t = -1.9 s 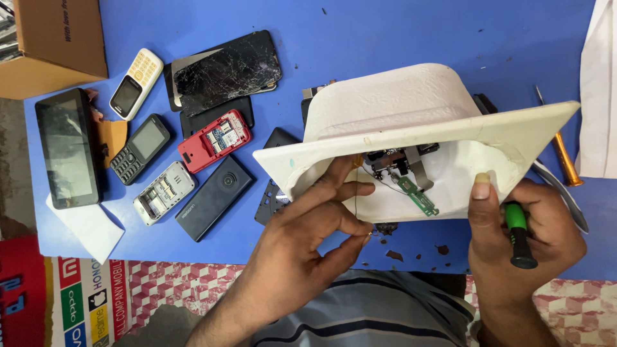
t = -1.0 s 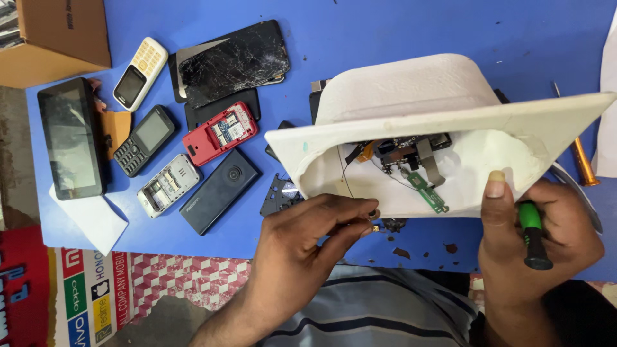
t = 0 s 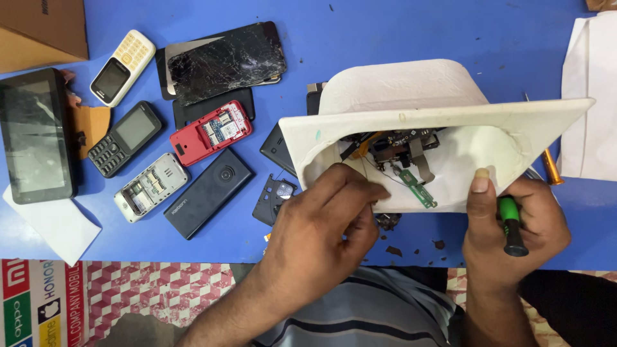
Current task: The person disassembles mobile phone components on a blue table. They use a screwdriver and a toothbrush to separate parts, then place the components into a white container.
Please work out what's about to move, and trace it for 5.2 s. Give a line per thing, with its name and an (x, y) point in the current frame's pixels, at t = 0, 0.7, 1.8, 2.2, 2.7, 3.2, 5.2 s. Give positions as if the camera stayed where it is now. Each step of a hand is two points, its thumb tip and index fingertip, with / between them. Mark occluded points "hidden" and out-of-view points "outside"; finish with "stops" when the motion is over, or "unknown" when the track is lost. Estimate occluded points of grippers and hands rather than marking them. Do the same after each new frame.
white plastic container: (422, 138) (421, 140) (435, 135) (439, 131) (448, 129) (449, 125) (170, 36)
green and black screwdriver: (509, 214) (509, 217) (522, 215) (526, 216) (524, 217) (520, 223) (411, 225)
left hand: (369, 209)/(381, 188) (371, 213)/(378, 165) (370, 234)/(377, 217) (363, 232)/(372, 212) (381, 232)/(376, 216) (340, 232)/(280, 179) (131, 54)/(104, 31)
right hand: (480, 176)/(490, 190) (480, 175)/(488, 190) (493, 177)/(499, 190) (499, 176)/(501, 191) (498, 176)/(500, 192) (494, 178)/(494, 194) (364, 245)/(380, 218)

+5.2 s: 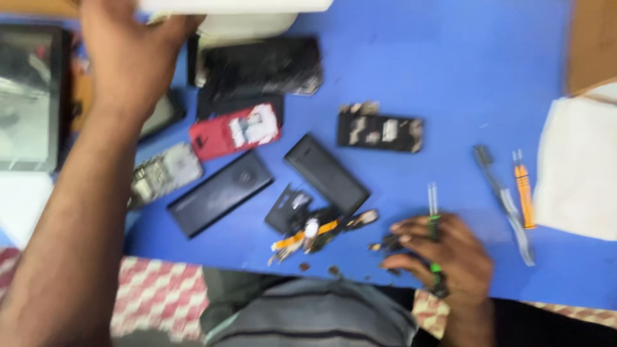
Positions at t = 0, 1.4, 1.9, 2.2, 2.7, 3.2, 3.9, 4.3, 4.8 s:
white plastic container: (236, 13) outside stops
green and black screwdriver: (436, 246) (467, 227) (515, 221) (491, 216) (496, 216) (488, 218) (498, 221) stops
small round black speaker: hidden (422, 220) (451, 211) (449, 209) (456, 210) (450, 207) (449, 215) stops
left hand: (188, 19)/outside (328, 233)/(315, 206) (394, 247)/(398, 220) (407, 241)/(417, 221) (404, 239)/(407, 224) (407, 238)/(416, 212) (408, 243)/(413, 218) stops
right hand: (384, 259)/(408, 236) (432, 217)/(435, 214) (472, 208)/(480, 206) (449, 217)/(464, 210) (446, 219)/(467, 210) (451, 213)/(463, 210) (457, 219)/(465, 218) (456, 215)/(461, 213) (450, 216)/(464, 212)

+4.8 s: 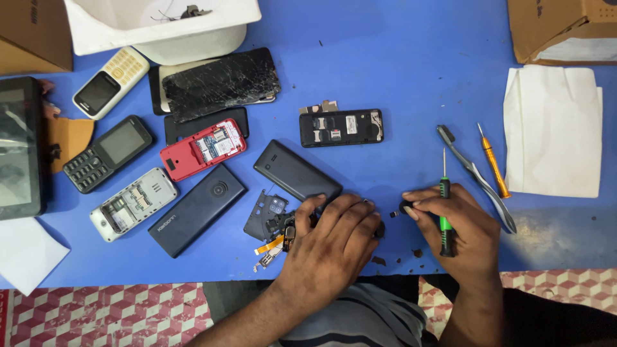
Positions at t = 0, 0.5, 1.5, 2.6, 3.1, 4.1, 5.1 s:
green and black screwdriver: (445, 207) (447, 207) (440, 220) (464, 212) (464, 209) (416, 210) (360, 170)
black phone back cover: (297, 173) (297, 173) (297, 173) (297, 173) (297, 173) (297, 173) (304, 159)
small round black speaker: (406, 205) (407, 207) (406, 215) (415, 215) stops
orange flex cable: (270, 245) (270, 245) (270, 245) (270, 245) (270, 245) (306, 226) (303, 227)
flat black plastic frame: (265, 215) (265, 215) (265, 215) (265, 215) (265, 215) (287, 199) (293, 198)
left hand: (373, 243)/(373, 220) (376, 244)/(376, 219) (379, 252)/(381, 221) (373, 247)/(380, 219) (371, 242)/(379, 220) (293, 254)/(278, 215) (287, 245)/(279, 206)
right hand: (407, 209)/(417, 203) (410, 209)/(419, 201) (406, 229)/(415, 223) (432, 204)/(436, 201) (430, 205)/(437, 196) (381, 218)/(388, 206) (328, 188)/(339, 172)

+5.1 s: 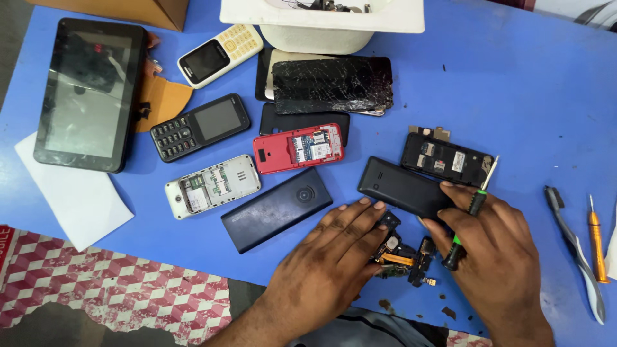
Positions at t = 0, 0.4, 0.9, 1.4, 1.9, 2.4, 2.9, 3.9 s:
green and black screwdriver: (470, 217) (482, 206) outside (604, 312) (593, 291) hidden hidden (609, 299)
orange flex cable: (395, 258) (397, 263) (405, 275) stops
flat black plastic frame: (388, 226) (389, 229) (387, 230) (390, 239) (391, 239) (386, 240) (387, 236) (408, 237)
black speaker module: (421, 261) (432, 275) stops
left hand: (378, 272)/(381, 231) (377, 274)/(379, 235) (373, 275)/(380, 249) (380, 294)/(387, 264) (377, 287)/(393, 257) (374, 280)/(375, 258) (366, 280)/(363, 261) (387, 285)/(400, 255)
right hand: (425, 226)/(446, 213) (429, 216)/(458, 206) outside outside/(575, 298) outside/(595, 266) unknown

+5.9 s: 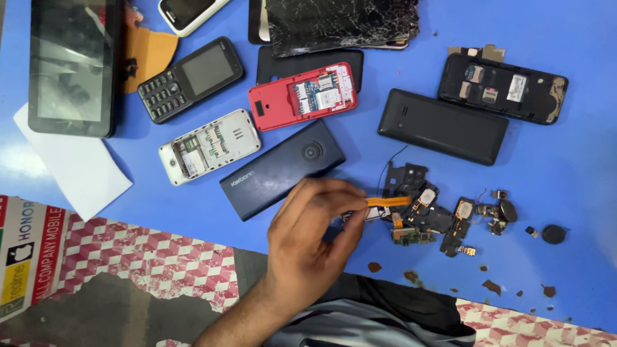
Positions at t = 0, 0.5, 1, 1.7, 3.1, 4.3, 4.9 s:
green and black screwdriver: hidden (497, 251) (478, 257) (458, 280) (483, 253) outside outside
orange flex cable: (386, 201) (381, 209) (371, 215) (371, 231) (382, 207) (408, 222) (412, 225)
small circuit board with wire: (411, 234) (411, 234) (400, 240) (387, 246) (434, 232) outside outside
oblong black phone component: (434, 218) (428, 227) (422, 231) (427, 228) hidden (532, 213) (532, 213)
left hand: (364, 209)/(355, 201) (359, 216)/(348, 209) (358, 225)/(347, 217) (363, 239)/(352, 234) (357, 222)/(350, 215) (380, 236)/(381, 226) (381, 236)/(387, 221)

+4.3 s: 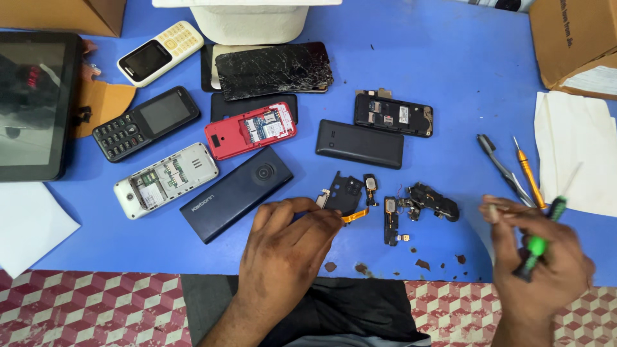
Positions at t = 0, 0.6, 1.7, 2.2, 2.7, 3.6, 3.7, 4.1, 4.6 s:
green and black screwdriver: (545, 231) (551, 205) (559, 231) (548, 129) (537, 136) stops
grey toothbrush: (507, 173) (507, 173) (507, 173) (507, 173) (518, 189) (487, 292) (479, 294) (470, 304) (467, 291)
small circuit board with wire: (493, 212) (495, 192) (475, 210) stops
flat black plastic frame: (344, 193) (344, 193) (351, 200) (348, 201) (348, 201) (348, 210) (353, 201) (336, 206) hidden
oblong black phone component: (434, 201) (434, 201) (434, 201) (434, 201) (434, 201) (434, 201) (434, 201) (440, 207) (435, 178)
left hand: (336, 231)/(335, 221) (336, 232)/(339, 217) (343, 242)/(337, 229) (340, 239)/(333, 227) (339, 241)/(333, 228) (349, 251)/(346, 220) (366, 251)/(364, 220) (432, 214)/(428, 204) (440, 196)/(440, 181)
right hand: (496, 210)/(506, 216) (510, 198)/(522, 189) (522, 226)/(522, 209) (559, 158)/(525, 136) (526, 187)/(528, 167) (491, 284)/(481, 276) (486, 285)/(474, 279) (474, 293)/(466, 287) (471, 289)/(462, 279)

